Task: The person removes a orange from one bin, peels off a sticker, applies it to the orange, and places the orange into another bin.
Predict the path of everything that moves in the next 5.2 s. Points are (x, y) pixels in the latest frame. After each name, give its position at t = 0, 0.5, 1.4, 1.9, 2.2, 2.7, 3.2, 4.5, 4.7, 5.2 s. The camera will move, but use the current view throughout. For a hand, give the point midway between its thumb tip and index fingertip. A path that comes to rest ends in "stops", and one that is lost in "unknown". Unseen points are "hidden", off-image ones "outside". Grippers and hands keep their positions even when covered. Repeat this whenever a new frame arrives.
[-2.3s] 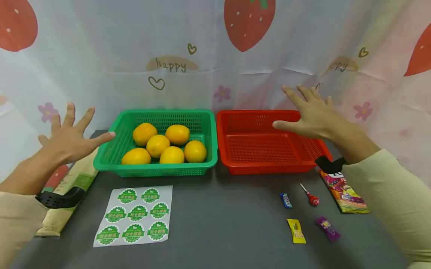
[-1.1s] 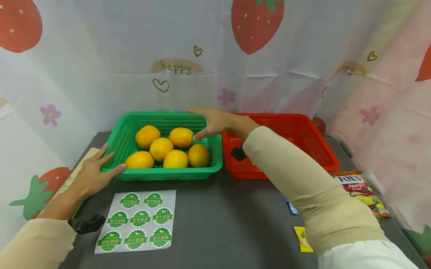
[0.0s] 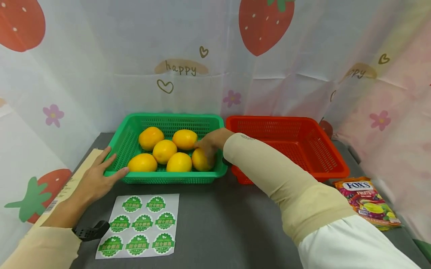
orange: (203, 159) (203, 160) (209, 149) (243, 194) (247, 201) (243, 199) (244, 203) (245, 205) (243, 206) (240, 206)
round green and white sticker: (133, 204) (133, 204) (133, 204) (133, 204) (133, 204) (133, 204) (133, 204) (134, 204) (135, 200) (156, 197)
right hand: (200, 154) (200, 155) (207, 144) (236, 187) (238, 194) (236, 193) (240, 194) (238, 199) stops

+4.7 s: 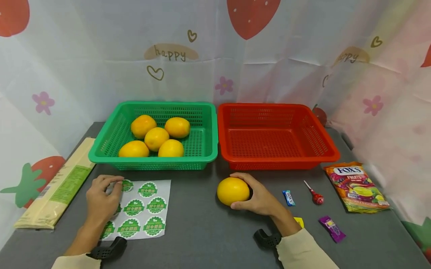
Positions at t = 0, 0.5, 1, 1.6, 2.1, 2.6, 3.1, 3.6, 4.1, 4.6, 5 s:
round green and white sticker: (126, 186) (144, 181) (202, 185) (229, 186) (231, 187) (232, 189) (233, 189) (235, 187) (232, 187) (232, 184) (243, 182)
left hand: (126, 177) (143, 171) (200, 172) (226, 175) (231, 176) (234, 182) (228, 176) (229, 180) (229, 182) (231, 186) (242, 184)
right hand: (228, 186) (227, 185) (226, 187) (224, 188) (225, 187) (229, 180) (228, 179) (239, 170) (308, 139) (315, 145) (313, 149)

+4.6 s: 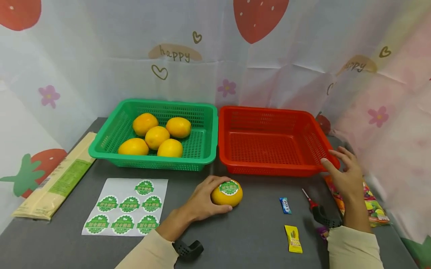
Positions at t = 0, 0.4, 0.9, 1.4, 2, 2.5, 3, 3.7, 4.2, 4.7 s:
orange: (227, 194) (237, 194) (263, 140) (289, 149) (302, 160) stops
round green and white sticker: (229, 188) (240, 187) (264, 131) (291, 143) (303, 156) (307, 157) stops
left hand: (228, 189) (238, 189) (259, 138) (283, 146) (293, 157) (293, 157) (284, 125) (194, 117) (126, 118) (108, 137)

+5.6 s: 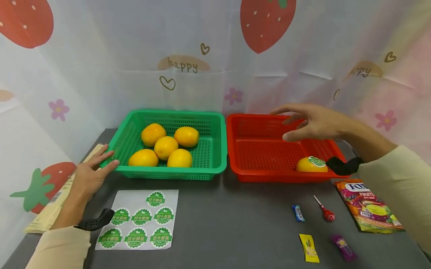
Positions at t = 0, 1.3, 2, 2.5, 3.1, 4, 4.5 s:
orange: (180, 159) (180, 159) (181, 162) (192, 142) (229, 194) (231, 203) (230, 203)
left hand: (119, 154) (118, 155) (118, 154) (119, 154) (120, 154) (125, 159) (151, 180)
right hand: (269, 126) (177, 149) (177, 160) (188, 140) (225, 184) (227, 195) (228, 195)

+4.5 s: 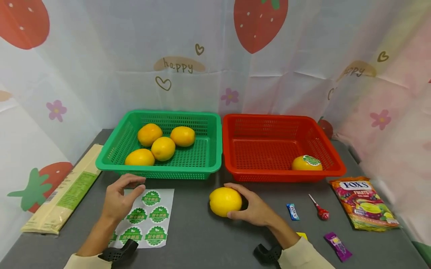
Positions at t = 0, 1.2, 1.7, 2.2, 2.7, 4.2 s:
round green and white sticker: (151, 198) (153, 195) (172, 186) (213, 196) (227, 198) (222, 195)
left hand: (146, 179) (152, 184) (167, 179) (210, 185) (223, 186) (225, 186)

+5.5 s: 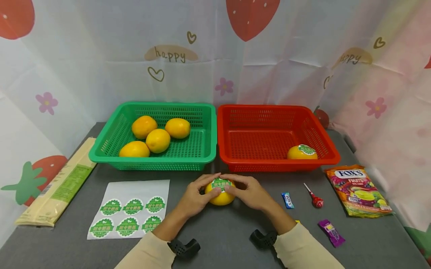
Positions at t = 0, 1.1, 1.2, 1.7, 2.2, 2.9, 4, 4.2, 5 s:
orange: (220, 192) (220, 193) (224, 193) (249, 144) (271, 150) (277, 155) stops
round green and white sticker: (222, 185) (220, 188) (224, 189) (247, 139) (271, 145) (277, 150) stops
left hand: (217, 179) (222, 188) (226, 187) (248, 142) (268, 146) (272, 151) (202, 125) (173, 124) (111, 141)
right hand: (221, 178) (314, 149) stops

